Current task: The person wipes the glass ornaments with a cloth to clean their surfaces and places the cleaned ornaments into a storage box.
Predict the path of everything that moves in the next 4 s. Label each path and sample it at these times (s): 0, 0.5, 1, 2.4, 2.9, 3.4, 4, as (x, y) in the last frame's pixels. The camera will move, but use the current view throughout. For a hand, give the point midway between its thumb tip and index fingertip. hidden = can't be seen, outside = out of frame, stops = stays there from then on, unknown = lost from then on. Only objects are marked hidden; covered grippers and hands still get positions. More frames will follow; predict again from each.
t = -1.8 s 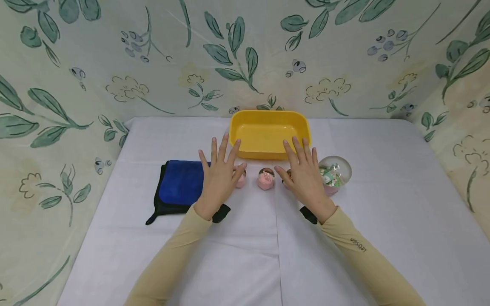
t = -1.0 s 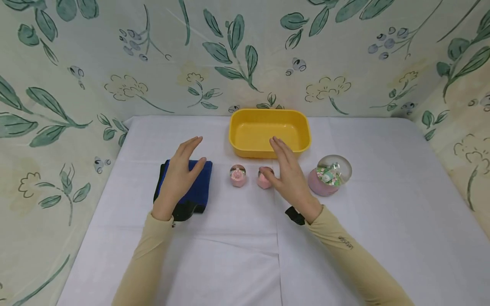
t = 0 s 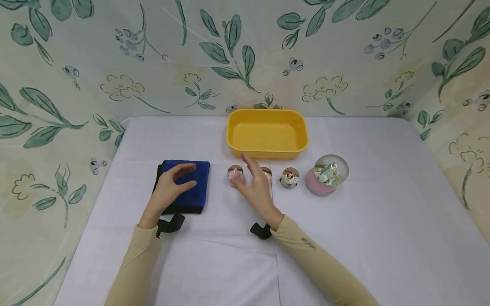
blue and black cleaning cloth: (183, 186) (183, 186) (183, 186) (205, 179) (229, 172) (245, 169) (242, 165)
small snow globe with pink base: (236, 175) (236, 175) (236, 176) (239, 174) (263, 165) (272, 162) (268, 163)
left hand: (198, 174) (203, 181) (205, 185) (210, 172) (231, 158) (242, 155) (240, 149)
right hand: (241, 167) (237, 172) (237, 177) (242, 173) (266, 163) (279, 163) (277, 167)

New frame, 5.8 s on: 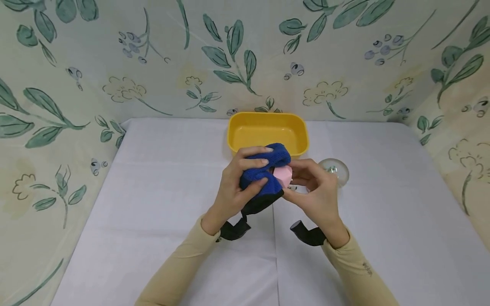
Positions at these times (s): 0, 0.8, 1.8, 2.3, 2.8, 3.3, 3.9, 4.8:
left hand: (270, 171) (270, 177) (267, 176) (263, 173) (264, 175) (265, 177) (258, 168) (259, 172)

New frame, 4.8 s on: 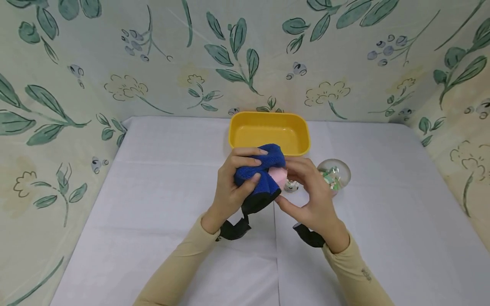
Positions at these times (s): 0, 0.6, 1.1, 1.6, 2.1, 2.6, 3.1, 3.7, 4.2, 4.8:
blue and black cleaning cloth: (259, 177) (268, 183) (262, 178) (265, 179) (259, 173) (255, 172) (255, 173) (257, 174) (265, 177) (270, 184)
small snow globe with pink base: (276, 176) (284, 184) (279, 177) (282, 181) (283, 177) (292, 170) (297, 172) (289, 174) (284, 179) (287, 180)
left hand: (263, 172) (273, 182) (267, 173) (271, 179) (261, 172) (256, 167) (257, 168) (260, 168) (270, 175) (274, 177)
right hand: (286, 179) (290, 178) (286, 181) (288, 182) (291, 181) (296, 168) (300, 170) (294, 174) (294, 185) (294, 179)

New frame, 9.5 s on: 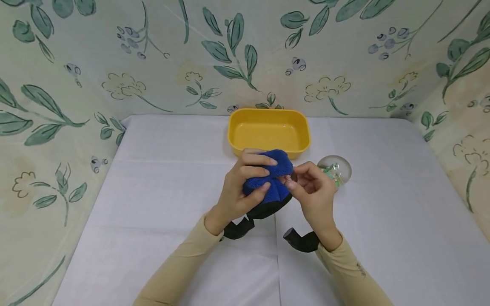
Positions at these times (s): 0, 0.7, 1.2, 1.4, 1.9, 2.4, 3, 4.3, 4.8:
blue and black cleaning cloth: (266, 182) (262, 181) (264, 180) (258, 180) (268, 183) (266, 181) (258, 179) (243, 185) (243, 187)
small snow globe with pink base: (285, 179) (281, 179) (283, 178) (280, 177) (286, 181) (287, 177) (291, 171) (262, 132) (255, 121)
left hand: (271, 180) (264, 174) (267, 176) (259, 171) (272, 184) (270, 182) (262, 178) (248, 181) (248, 181)
right hand: (292, 178) (289, 181) (293, 175) (289, 178) (293, 179) (294, 174) (298, 160) (265, 121) (258, 112)

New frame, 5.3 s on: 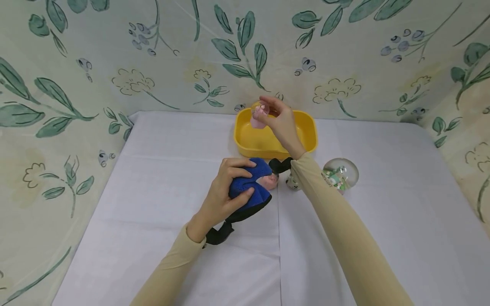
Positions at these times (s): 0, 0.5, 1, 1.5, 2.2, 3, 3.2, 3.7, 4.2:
small snow globe with pink base: (260, 115) (258, 114) (255, 117) (252, 123) stops
right hand: (262, 105) (260, 106) (257, 109) (254, 114) (253, 117) (256, 113) (258, 109) (268, 104) (277, 112)

